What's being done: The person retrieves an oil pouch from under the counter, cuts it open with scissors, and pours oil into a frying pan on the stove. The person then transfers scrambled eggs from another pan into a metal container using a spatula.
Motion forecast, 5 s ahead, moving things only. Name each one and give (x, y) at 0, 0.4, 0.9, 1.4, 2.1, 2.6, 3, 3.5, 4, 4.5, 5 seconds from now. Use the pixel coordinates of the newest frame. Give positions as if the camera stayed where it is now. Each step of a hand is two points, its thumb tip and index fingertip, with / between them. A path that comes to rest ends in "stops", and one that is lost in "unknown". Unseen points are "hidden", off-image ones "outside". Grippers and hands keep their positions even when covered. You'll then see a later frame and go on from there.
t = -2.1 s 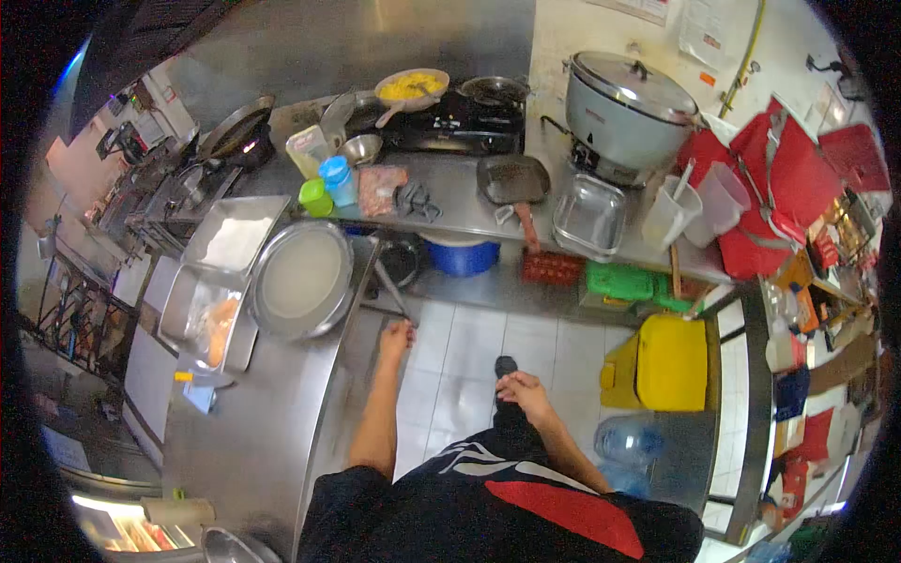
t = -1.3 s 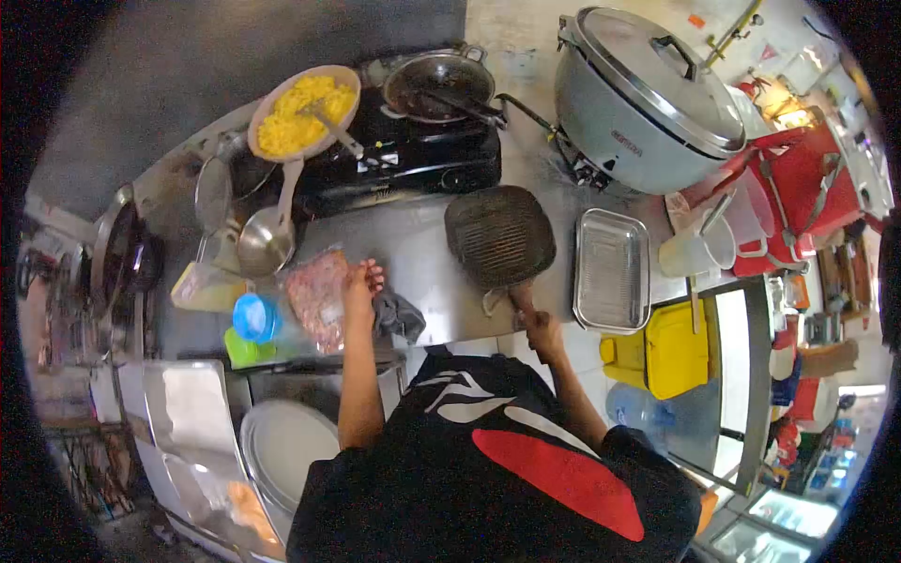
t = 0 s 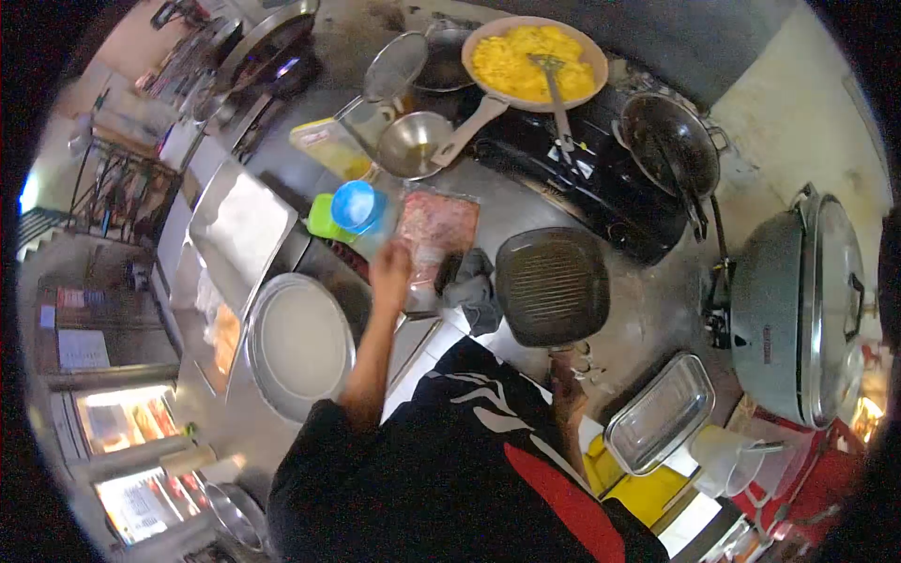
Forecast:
nearly empty oil pouch: (331, 148) (344, 152) (328, 139) (575, 360) (583, 367) (581, 369) (585, 367) (587, 357) (592, 339) (603, 340) (598, 335)
left hand: (401, 244)/(409, 247) (321, 136)/(317, 120) (264, 126)/(266, 121) (574, 327)/(581, 314) (561, 386)/(567, 387) (558, 390)/(562, 398) (565, 390)/(567, 399) (573, 385)/(583, 383) (577, 375)/(588, 373) (573, 373)/(585, 378) (580, 390)/(598, 383)
right hand: (559, 381)/(562, 379) (560, 387)/(565, 389) (562, 349)/(577, 341) (586, 383)/(592, 376) (589, 381)/(592, 384) (586, 375)/(591, 378) (591, 370)/(596, 369) (584, 383)/(604, 368) (578, 393)/(611, 358) (610, 377)/(628, 359) (609, 373)/(619, 362)

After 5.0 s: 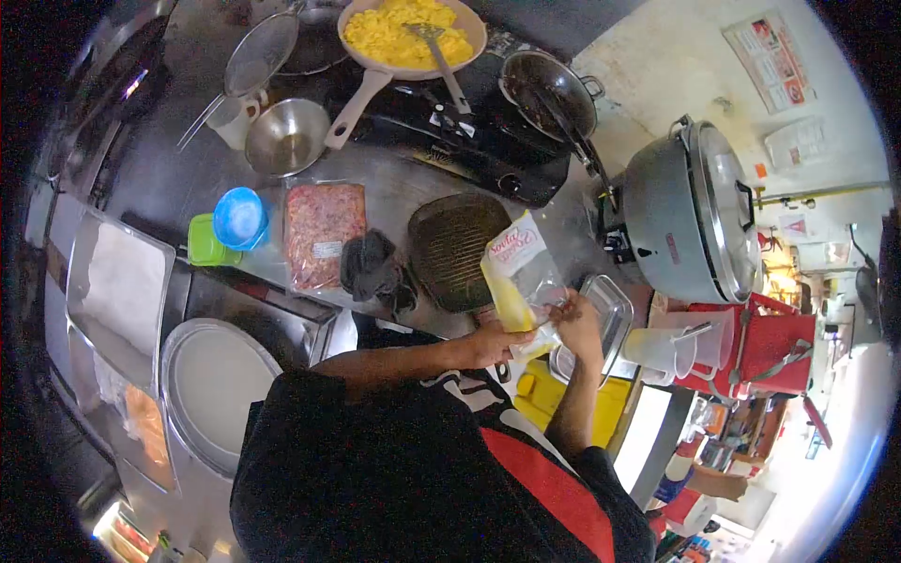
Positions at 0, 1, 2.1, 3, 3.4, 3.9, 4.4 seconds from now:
nearly empty oil pouch: (524, 280) (498, 265) (547, 419) (561, 422) stops
left hand: (532, 333)/(541, 322) (492, 326)/(512, 339) (570, 426)/(566, 414) (564, 386)/(555, 381) (548, 358)/(541, 355) (538, 342)/(536, 336) (553, 325)/(554, 315)
right hand: (552, 310)/(556, 298) (575, 323)/(574, 312) (574, 452)/(575, 447) (579, 415)/(577, 415) (563, 334)/(563, 336) (568, 339)/(563, 341) (596, 343)/(593, 342)

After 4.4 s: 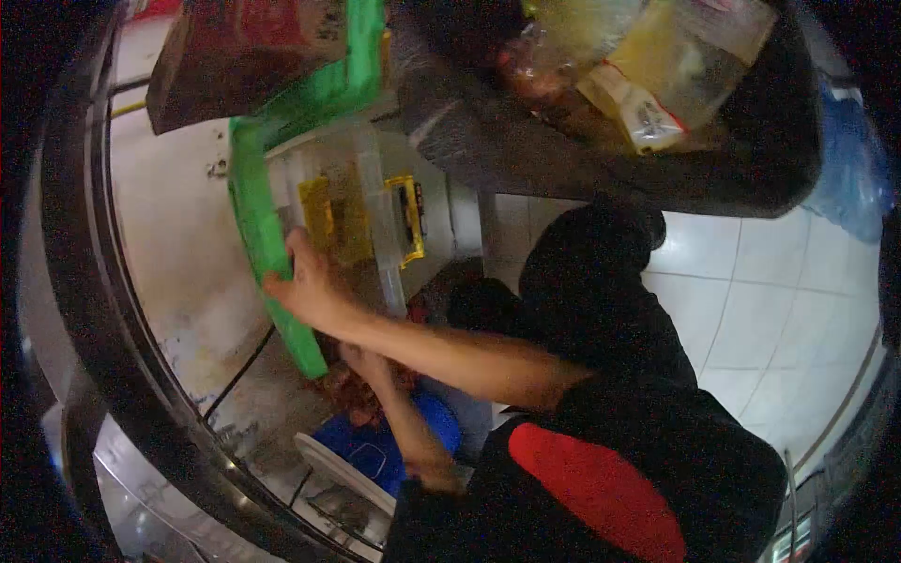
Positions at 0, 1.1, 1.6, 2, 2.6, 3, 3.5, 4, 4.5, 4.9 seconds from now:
full yellow oil pouch: hidden hidden (341, 346) (355, 470) outside outside outside outside outside outside
green storage box lid: (273, 246) (271, 235) (247, 253) (242, 236) hidden hidden hidden hidden hidden hidden
left hand: (355, 321)/(345, 309) (290, 231)/(293, 226) (316, 359)/(323, 343) (317, 513)/(327, 495) outside outside outside outside outside outside
right hand: (267, 272)/(282, 255) (269, 258)/(283, 232) (241, 271)/(249, 240) (290, 243)/(300, 211) outside/(486, 562) outside unknown

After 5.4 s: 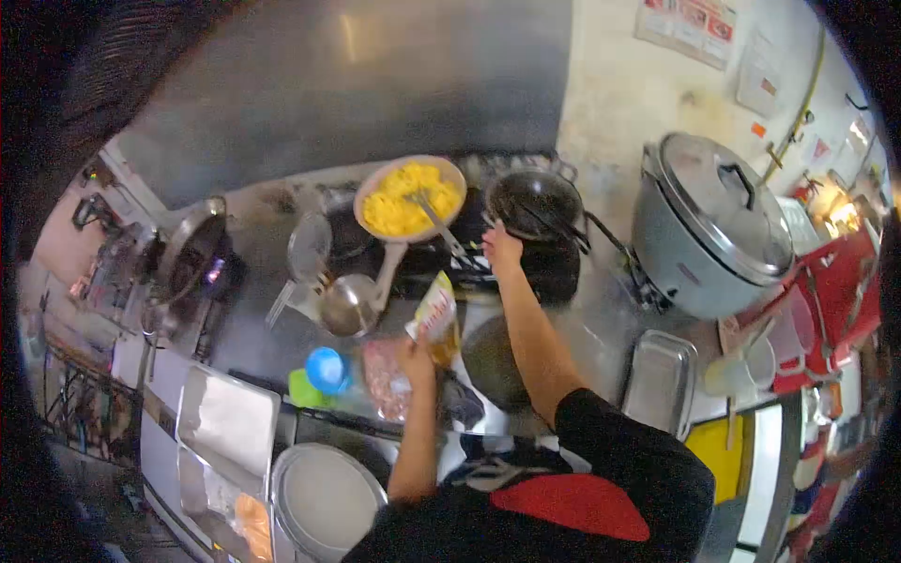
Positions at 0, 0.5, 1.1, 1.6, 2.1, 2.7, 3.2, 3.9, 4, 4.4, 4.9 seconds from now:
full yellow oil pouch: (436, 318) (432, 319) (430, 323) (429, 318) (431, 322) (428, 329) (434, 326) (423, 325) (417, 316) (427, 331) (424, 332)
small black two-handled wok: (535, 205) (532, 202) (530, 202) (530, 202) (530, 202) (530, 199) (568, 241) (661, 524) (653, 539) (609, 511) (657, 426)
black tongs: (552, 224) (552, 224) (552, 224) (552, 224) (552, 224) (552, 224) (594, 238) (665, 529) (675, 538) (637, 516) (675, 436)
dark grey cloth: (459, 401) (459, 401) (459, 401) (458, 369) (538, 254) (514, 246) (587, 310) outside outside (576, 546) (628, 444)
left hand: (422, 331)/(427, 333) (417, 339)/(422, 342) (418, 339)/(420, 340) (419, 334)/(416, 338) (420, 338)/(416, 338) (420, 345)/(420, 344) (419, 343)/(417, 342) (406, 337)/(398, 330) (398, 336)/(390, 321) (418, 343)/(406, 326) (411, 350)/(407, 332)
right hand: (497, 225)/(489, 232) (528, 234)/(519, 242) (513, 267)/(512, 281) (491, 357)/(481, 345) (555, 253)/(551, 248) (518, 250)/(525, 246) (601, 301)/(601, 304) outside outside (598, 549)/(599, 545) (649, 456)/(647, 454)

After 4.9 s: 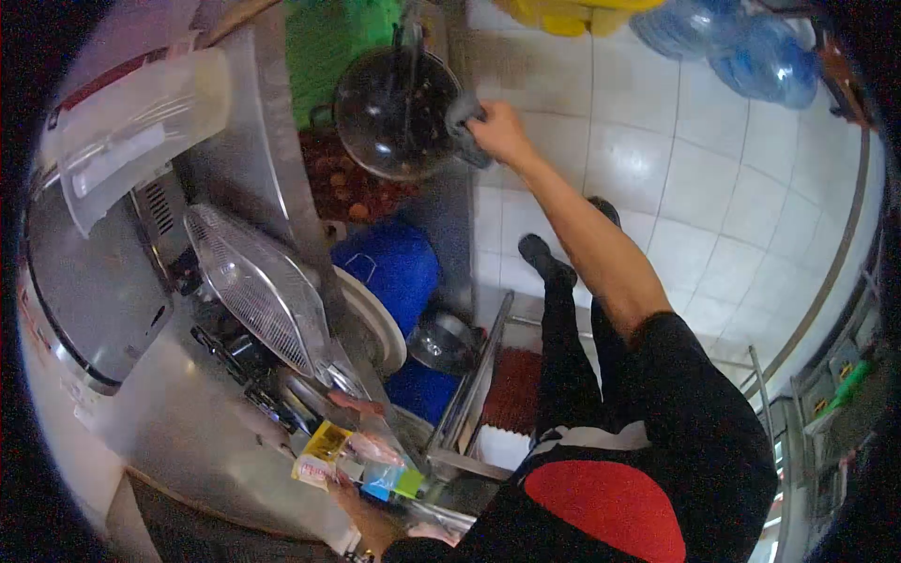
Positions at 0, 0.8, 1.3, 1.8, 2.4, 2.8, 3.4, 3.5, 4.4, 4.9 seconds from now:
full yellow oil pouch: (322, 455) (323, 457) (323, 459) (313, 466) (303, 473) (302, 475) (305, 471) (303, 473) (309, 468) (306, 480)
small black two-handled wok: (398, 113) (361, 87) hidden hidden hidden hidden hidden hidden hidden hidden
black tongs: (405, 77) (367, 56) hidden hidden hidden hidden hidden hidden hidden hidden
dark grey cloth: (467, 127) (404, 110) (477, 122) (332, 371) (261, 368) stops
metal scissors: (338, 374) (338, 374) (338, 374) (338, 374) (338, 374) (338, 374) (320, 341) (314, 347) (331, 357) (305, 446)
left hand: (332, 473)/(324, 469) (329, 477)/(332, 471) (335, 477)/(336, 472) (326, 482)/(327, 479) (312, 483)/(314, 479) (312, 487)/(311, 483) (315, 484)/(314, 480) (311, 485)/(310, 481) (285, 465)/(287, 461) (300, 482)/(299, 476)
right hand: (467, 122)/(472, 114) (398, 109)/(406, 102) (456, 112)/(457, 109) (294, 430)/(291, 409) (330, 430)/(323, 419) (330, 379)/(328, 369) (324, 362)/(323, 348) (323, 372)/(316, 354) (334, 374)/(312, 357) (304, 455)/(285, 439)

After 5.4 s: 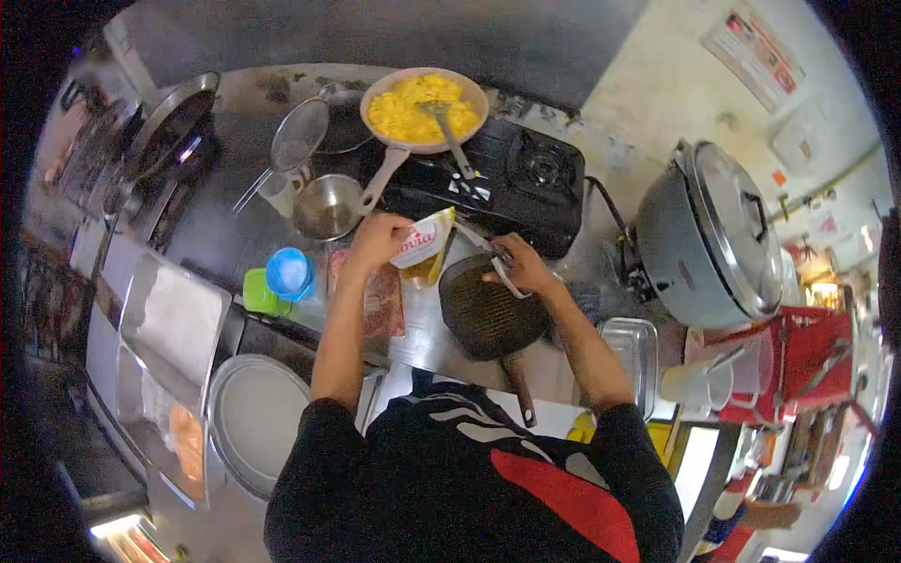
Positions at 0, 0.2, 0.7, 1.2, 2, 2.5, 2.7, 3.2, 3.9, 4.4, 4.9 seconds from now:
full yellow oil pouch: (424, 246) (418, 243) (415, 242) (417, 242) (419, 246) (439, 255) (490, 289) (581, 377) (546, 376) (546, 380) (551, 383)
metal scissors: (496, 258) (494, 247) (489, 241) (490, 249) (496, 241) (572, 367) (594, 374) hidden hidden hidden hidden
left hand: (408, 232)/(411, 226) (404, 227)/(409, 223) (406, 221)/(402, 225) (406, 221)/(401, 224) (409, 227)/(401, 231) (441, 242)/(430, 253) (495, 274)/(485, 289) (586, 364)/(571, 383) (549, 396)/(559, 389) (549, 392)/(559, 391) (554, 394)/(561, 402)
right hand: (488, 279)/(497, 242) (487, 271)/(495, 234) (487, 266)/(487, 227) (481, 268)/(483, 236) (494, 260)/(501, 238) (574, 371)/(586, 355) (548, 365)/(573, 337) (586, 389)/(597, 371) (565, 358)/(565, 359) (558, 351)/(559, 357) (565, 353)/(566, 359)

